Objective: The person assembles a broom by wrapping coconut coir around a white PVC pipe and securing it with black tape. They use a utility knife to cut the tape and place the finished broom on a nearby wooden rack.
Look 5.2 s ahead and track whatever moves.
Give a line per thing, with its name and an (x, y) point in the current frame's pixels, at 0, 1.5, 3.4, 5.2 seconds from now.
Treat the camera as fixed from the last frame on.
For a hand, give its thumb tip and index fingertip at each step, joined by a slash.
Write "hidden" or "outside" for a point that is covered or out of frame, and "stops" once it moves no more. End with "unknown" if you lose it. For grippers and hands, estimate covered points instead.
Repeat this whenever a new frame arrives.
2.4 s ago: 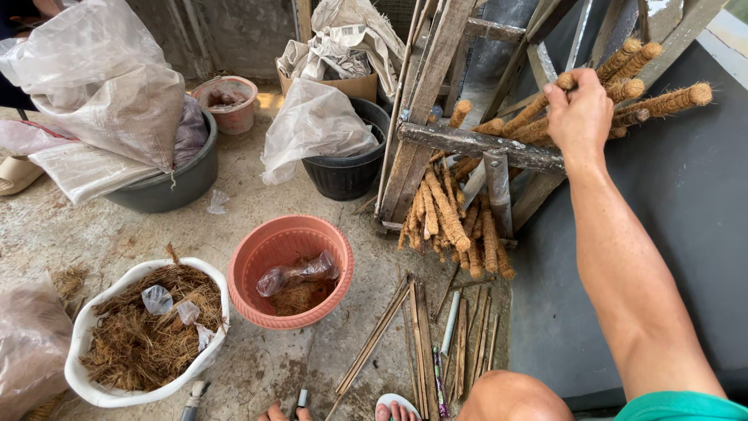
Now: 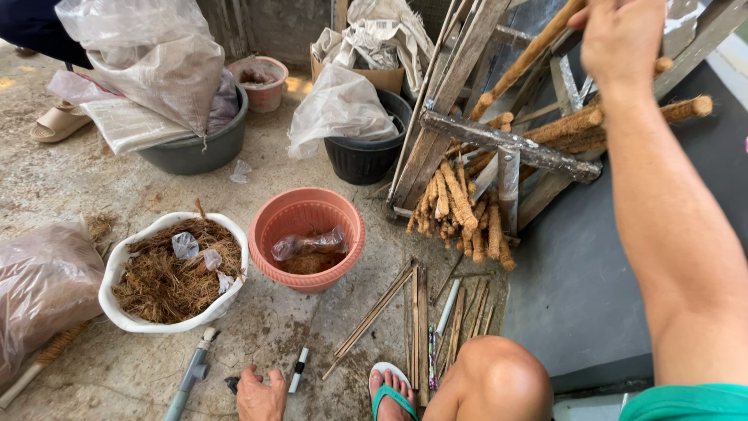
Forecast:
coir-wrapped pole: (526, 58) (469, 97) stops
coir-wrapped pole: hidden (576, 123) (576, 40) (511, 111)
left hand: (271, 368)/(250, 366) (271, 373)/(251, 369) (275, 363)/(257, 356) (312, 343)/(295, 334)
right hand: outside (613, 106)/(631, 88) outside (637, 43)/(657, 47)

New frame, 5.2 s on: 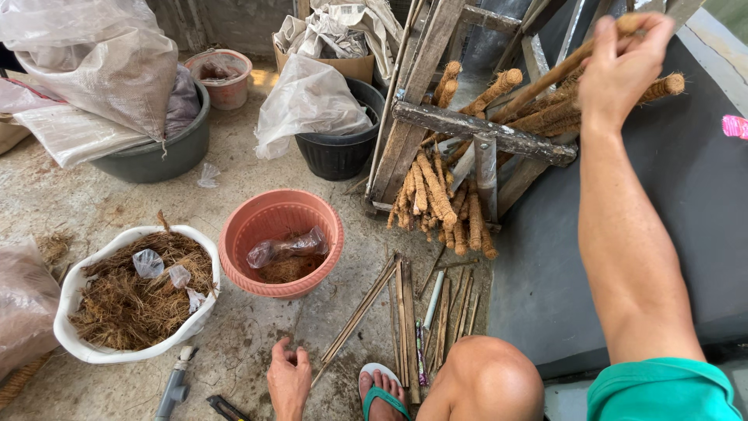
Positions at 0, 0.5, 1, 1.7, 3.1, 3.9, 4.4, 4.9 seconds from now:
coir-wrapped pole with white pipe end: hidden hidden hidden (518, 114) (499, 216) (550, 240) (464, 193) (324, 175)
coir-wrapped pole: (555, 75) (547, 51) (537, 23) hidden hidden hidden hidden hidden
left hand: (300, 350)/(282, 342) (290, 355)/(273, 348) (282, 358)/(265, 351) (279, 366)/(265, 360) (284, 363)/(271, 356) (325, 309)/(314, 298) (366, 317)/(359, 280) (319, 296)/(323, 272)

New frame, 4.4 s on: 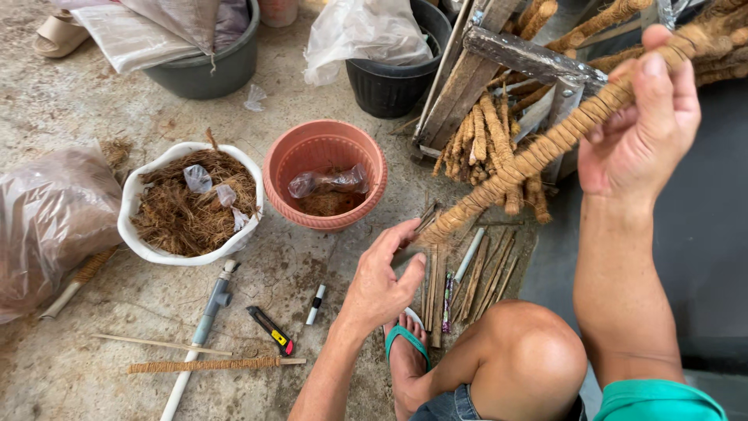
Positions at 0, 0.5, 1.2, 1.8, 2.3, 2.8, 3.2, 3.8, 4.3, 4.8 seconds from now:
coir-wrapped pole with white pipe end: (561, 138) (390, 101) (211, 140) (167, 165) (44, 242) outside outside (106, 287) (202, 378) (216, 412)
left hand: (417, 261)/(414, 223) (372, 233)/(377, 209) (285, 265)/(262, 235) (254, 290)/(245, 254) (208, 356)/(188, 303) (161, 393)/(201, 329) (156, 387)/(193, 325) (227, 335)/(220, 315) (263, 370)/(247, 355) (259, 400)/(253, 394)
right hand: (655, 59)/(649, 48) (426, 156)/(434, 136) (297, 278)/(292, 259) (275, 260)/(278, 255) (278, 370)/(278, 358) (293, 419)/(291, 405) (314, 309)/(310, 318) (278, 313)/(278, 321) (284, 326)/(293, 336) (289, 365)/(301, 370)

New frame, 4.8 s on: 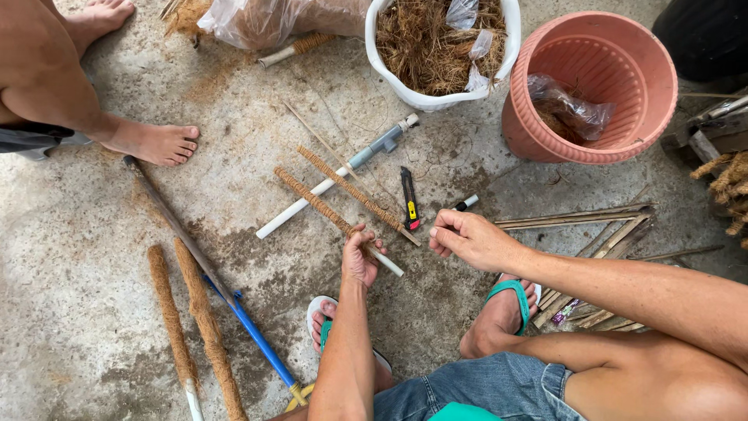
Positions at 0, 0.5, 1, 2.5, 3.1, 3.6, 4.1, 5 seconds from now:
coir-wrapped pole with white pipe end: (333, 218) (331, 224) (325, 233) (315, 250) stops
short PVC pipe with black band: (464, 205) hidden hidden (443, 184) (466, 172) (414, 203) (394, 187) (352, 174)
left hand: (366, 234)/(361, 225) (367, 234)/(361, 229) (352, 232)/(344, 232) (416, 171)/(416, 173) (417, 201)/(415, 201) (395, 228)/(414, 214) (401, 207)/(413, 206) (353, 194)/(375, 184)
right hand: (433, 231)/(437, 242) (440, 197)/(441, 208) (428, 199)/(430, 212) (447, 192)/(444, 182) (473, 177)/(451, 168) (422, 207)/(404, 200) (416, 166)/(392, 157) (396, 227)/(392, 234)

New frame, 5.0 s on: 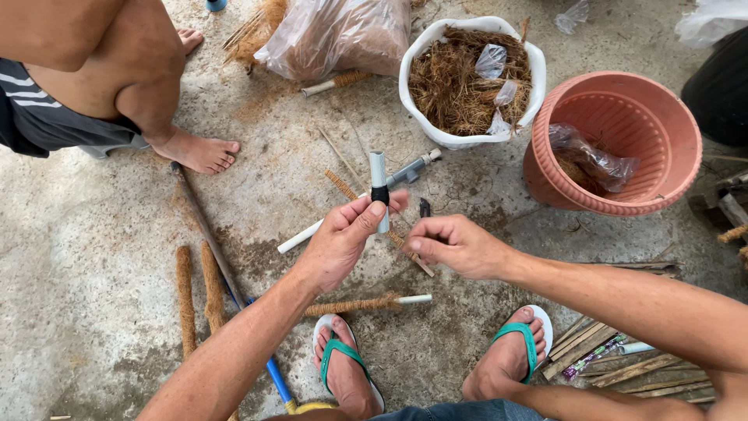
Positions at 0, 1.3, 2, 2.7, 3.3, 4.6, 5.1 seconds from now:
short PVC pipe with black band: (380, 193) (407, 209) (410, 209) (419, 217) (413, 212) (427, 278) (415, 242)
left hand: (378, 208)/(399, 203) (409, 230)/(413, 233) (397, 223)/(412, 214) (402, 231)/(421, 218) (400, 224)/(416, 215) (418, 274)/(411, 266) (411, 257)/(416, 237)
right hand: (414, 245)/(409, 253) (426, 237)/(424, 237) (428, 244)/(425, 245) (434, 235)/(422, 217) (432, 239)/(430, 243) (428, 267)/(429, 270) (426, 255)/(429, 248)

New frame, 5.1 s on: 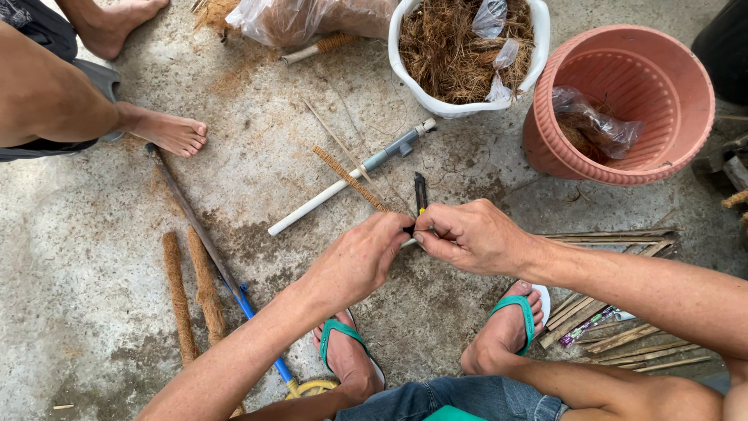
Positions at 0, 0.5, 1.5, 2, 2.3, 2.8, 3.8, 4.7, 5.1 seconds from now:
short PVC pipe with black band: (409, 228) (412, 210) (401, 203) (397, 206) (403, 211) (402, 219) (399, 207) (405, 211) (405, 210)
left hand: (405, 245)/(410, 223) (402, 224)/(406, 201) (395, 207)/(401, 211) (392, 213)/(394, 220) (398, 220)/(400, 226) (405, 226)/(405, 232) (389, 213)/(397, 220) (393, 219)/(404, 225) (394, 218)/(403, 223)
right hand: (421, 240)/(425, 233) (423, 229)/(425, 223) (428, 231)/(424, 222) (431, 213)/(422, 201) (425, 221)/(421, 201) (423, 225)/(413, 204) (423, 234)/(409, 221) (423, 248)/(394, 206) (417, 255)/(390, 203)

